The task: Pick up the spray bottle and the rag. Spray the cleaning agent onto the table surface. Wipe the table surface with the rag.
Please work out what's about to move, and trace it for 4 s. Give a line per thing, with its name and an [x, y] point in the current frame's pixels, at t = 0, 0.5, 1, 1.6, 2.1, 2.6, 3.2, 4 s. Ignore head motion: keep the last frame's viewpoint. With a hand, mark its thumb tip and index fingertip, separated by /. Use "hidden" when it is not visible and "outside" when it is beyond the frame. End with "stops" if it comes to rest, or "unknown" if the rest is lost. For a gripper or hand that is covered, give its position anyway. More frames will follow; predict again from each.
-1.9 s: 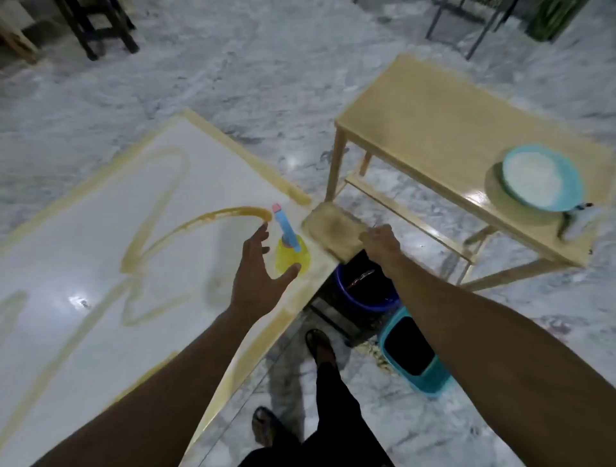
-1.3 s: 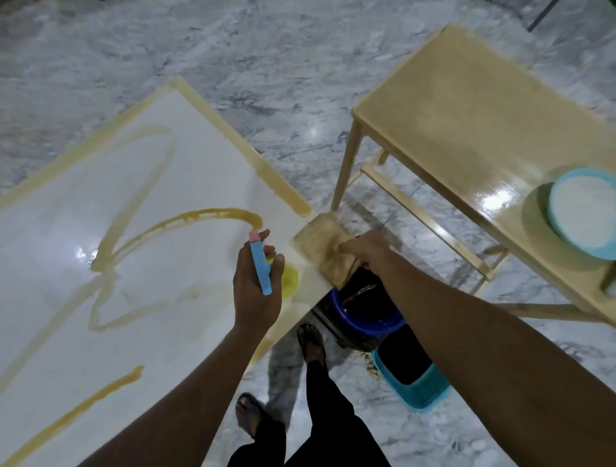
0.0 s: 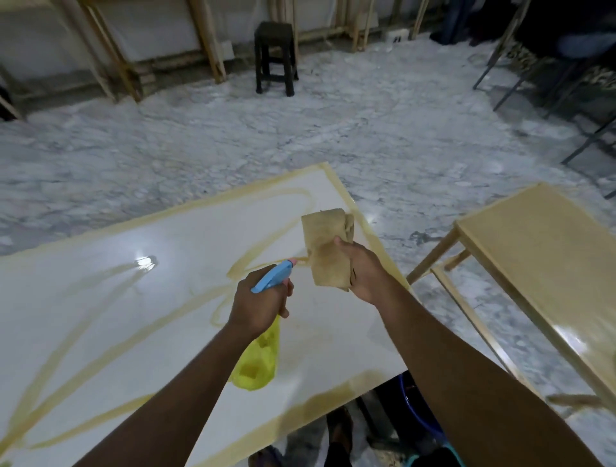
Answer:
yellow spray bottle with blue nozzle: [260, 349] [200, 356] [224, 301] [266, 232] [277, 236] [282, 276] [298, 357] [288, 363]
folded tan rag: [327, 246] [279, 240] [282, 225] [299, 159] [310, 186] [330, 230] [371, 314] [375, 297]
left hand: [281, 288]/[294, 264] [223, 288]/[236, 259] [236, 248]/[247, 223] [261, 205]/[272, 197] [271, 212]/[280, 208] [279, 248]/[291, 234] [302, 318]/[319, 308] [295, 321]/[309, 314]
right hand: [332, 236]/[323, 243] [290, 225]/[283, 230] [285, 216]/[281, 221] [310, 166]/[304, 162] [308, 199]/[297, 186] [330, 248]/[318, 234] [372, 331]/[355, 309] [384, 284]/[373, 288]

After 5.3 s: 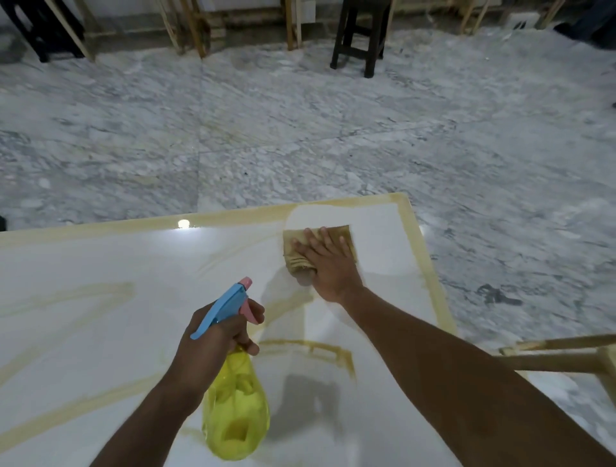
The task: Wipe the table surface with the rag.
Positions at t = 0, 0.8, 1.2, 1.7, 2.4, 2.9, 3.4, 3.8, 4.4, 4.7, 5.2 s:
yellow spray bottle with blue nozzle: [236, 385] outside outside outside [149, 385] outside outside outside outside outside outside
folded tan rag: [318, 248] [332, 437] outside [327, 408] [267, 238] [259, 310] outside outside outside [157, 460] [164, 348]
left hand: [237, 331]/[260, 320] outside outside outside [157, 323]/[176, 309] [138, 394]/[166, 357] outside outside outside outside [34, 451]/[61, 393]
right hand: [309, 267]/[296, 240] outside/[306, 429] outside [333, 396]/[325, 392] [253, 254]/[249, 230] [248, 332]/[236, 298] outside/[224, 463] outside outside [161, 441]/[156, 433] [162, 327]/[166, 329]

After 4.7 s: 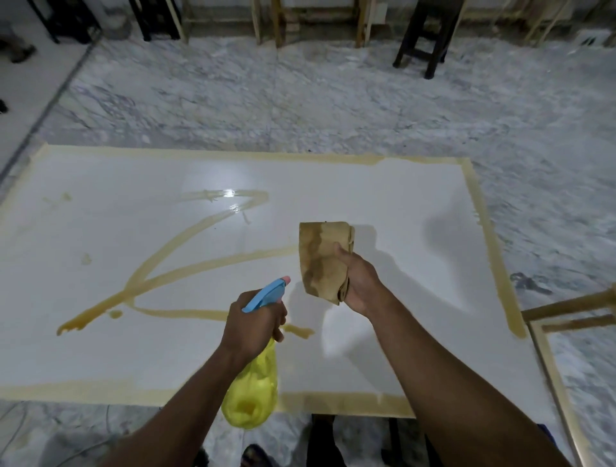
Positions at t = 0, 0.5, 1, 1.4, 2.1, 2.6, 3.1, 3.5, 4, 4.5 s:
yellow spray bottle with blue nozzle: [254, 372] [263, 280] [272, 235] [253, 265] [201, 402] [170, 448] [189, 301] [205, 258] [188, 302] [132, 428]
folded tan rag: [324, 260] [314, 216] [316, 152] [318, 197] [310, 319] [297, 347] [290, 190] [278, 172] [274, 229] [260, 326]
left hand: [276, 310]/[293, 285] [279, 228]/[290, 206] [270, 198]/[278, 189] [253, 230]/[264, 217] [212, 347]/[229, 327] [189, 379]/[209, 361] [192, 255]/[204, 248] [201, 224]/[211, 215] [191, 264]/[204, 250] [143, 372]/[166, 347]
right hand: [332, 246]/[321, 250] [319, 199]/[312, 209] [324, 159]/[320, 152] [310, 210]/[302, 191] [299, 336]/[290, 310] [300, 353]/[293, 343] [291, 187]/[290, 187] [269, 178]/[266, 166] [264, 242]/[256, 222] [245, 343]/[240, 317]

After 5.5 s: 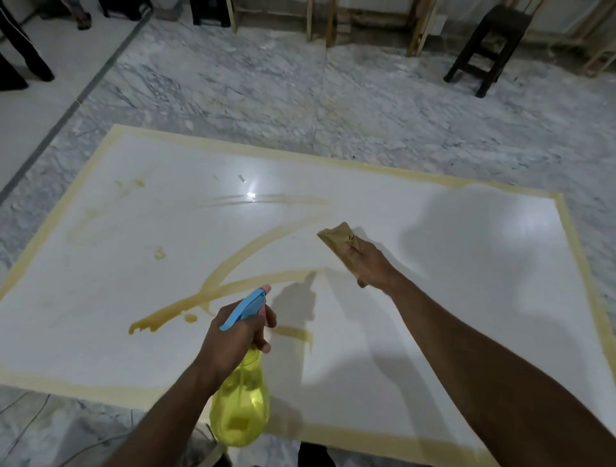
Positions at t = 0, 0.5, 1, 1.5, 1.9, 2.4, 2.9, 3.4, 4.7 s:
yellow spray bottle with blue nozzle: [244, 383] [257, 273] [237, 310] [189, 428] outside outside [189, 402] [205, 292] outside
folded tan rag: [342, 246] [324, 175] [316, 228] [298, 336] [265, 386] [245, 346] [255, 272] [276, 156] [214, 393]
left hand: [256, 318]/[270, 297] [263, 230]/[274, 211] [247, 263]/[257, 249] [207, 364]/[228, 342] [189, 443]/[211, 424] [169, 438]/[187, 399] [205, 322]/[218, 294] [200, 249]/[210, 232] outside/[105, 426]
right hand: [344, 241]/[339, 237] [323, 181]/[318, 167] [304, 241]/[300, 219] [282, 358]/[276, 326] [265, 398]/[257, 378] [254, 328]/[242, 333] [260, 251]/[254, 262] [283, 162]/[282, 154] [198, 404]/[193, 375]

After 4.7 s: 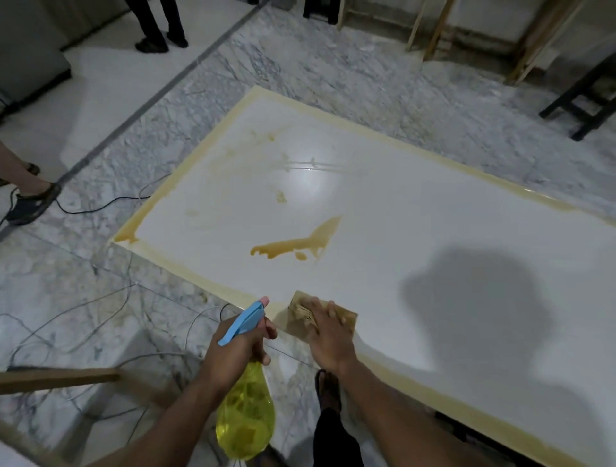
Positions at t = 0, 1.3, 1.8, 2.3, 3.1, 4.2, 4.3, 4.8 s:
yellow spray bottle with blue nozzle: [246, 395] [282, 218] [228, 296] [206, 337] [262, 209] [180, 369] [179, 379] [238, 353]
folded tan rag: [321, 316] [348, 179] [304, 254] [286, 253] [331, 124] [254, 272] [241, 270] [295, 236]
left hand: [258, 330]/[269, 300] [285, 185]/[295, 168] [238, 244]/[248, 226] [218, 279]/[230, 259] [258, 181]/[269, 168] [182, 318]/[195, 311] [183, 329]/[200, 311] [242, 298]/[257, 278]
right hand: [309, 320]/[305, 298] [335, 184]/[335, 169] [292, 270]/[287, 246] [283, 255]/[283, 258] [335, 134]/[335, 131] [238, 280]/[237, 265] [242, 273]/[245, 270] [296, 217]/[292, 228]

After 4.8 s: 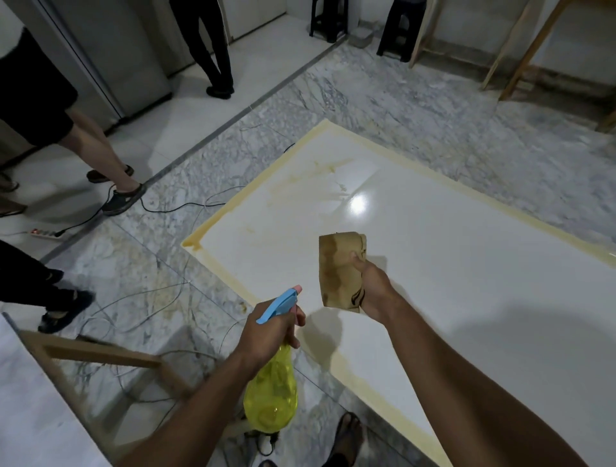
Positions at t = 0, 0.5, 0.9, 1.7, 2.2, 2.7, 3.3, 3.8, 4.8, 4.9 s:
yellow spray bottle with blue nozzle: [272, 377] [326, 325] [320, 255] [286, 200] [248, 263] [217, 306] [266, 208] [254, 203] [195, 284] [204, 276]
folded tan rag: [342, 270] [363, 243] [365, 211] [368, 175] [308, 237] [272, 266] [350, 143] [336, 172] [242, 238] [260, 229]
left hand: [285, 323]/[301, 307] [334, 275]/[348, 249] [330, 210]/[339, 191] [294, 179]/[304, 173] [253, 235]/[264, 229] [222, 270]/[233, 267] [274, 177]/[284, 170] [259, 178]/[270, 174] [198, 249]/[211, 247] [206, 243]/[219, 236]
right hand: [346, 252]/[340, 261] [374, 225]/[363, 234] [370, 199]/[363, 205] [355, 180]/[359, 165] [294, 253]/[294, 225] [264, 268]/[262, 263] [353, 149]/[351, 153] [324, 178]/[326, 163] [243, 238]/[241, 240] [259, 220]/[259, 224]

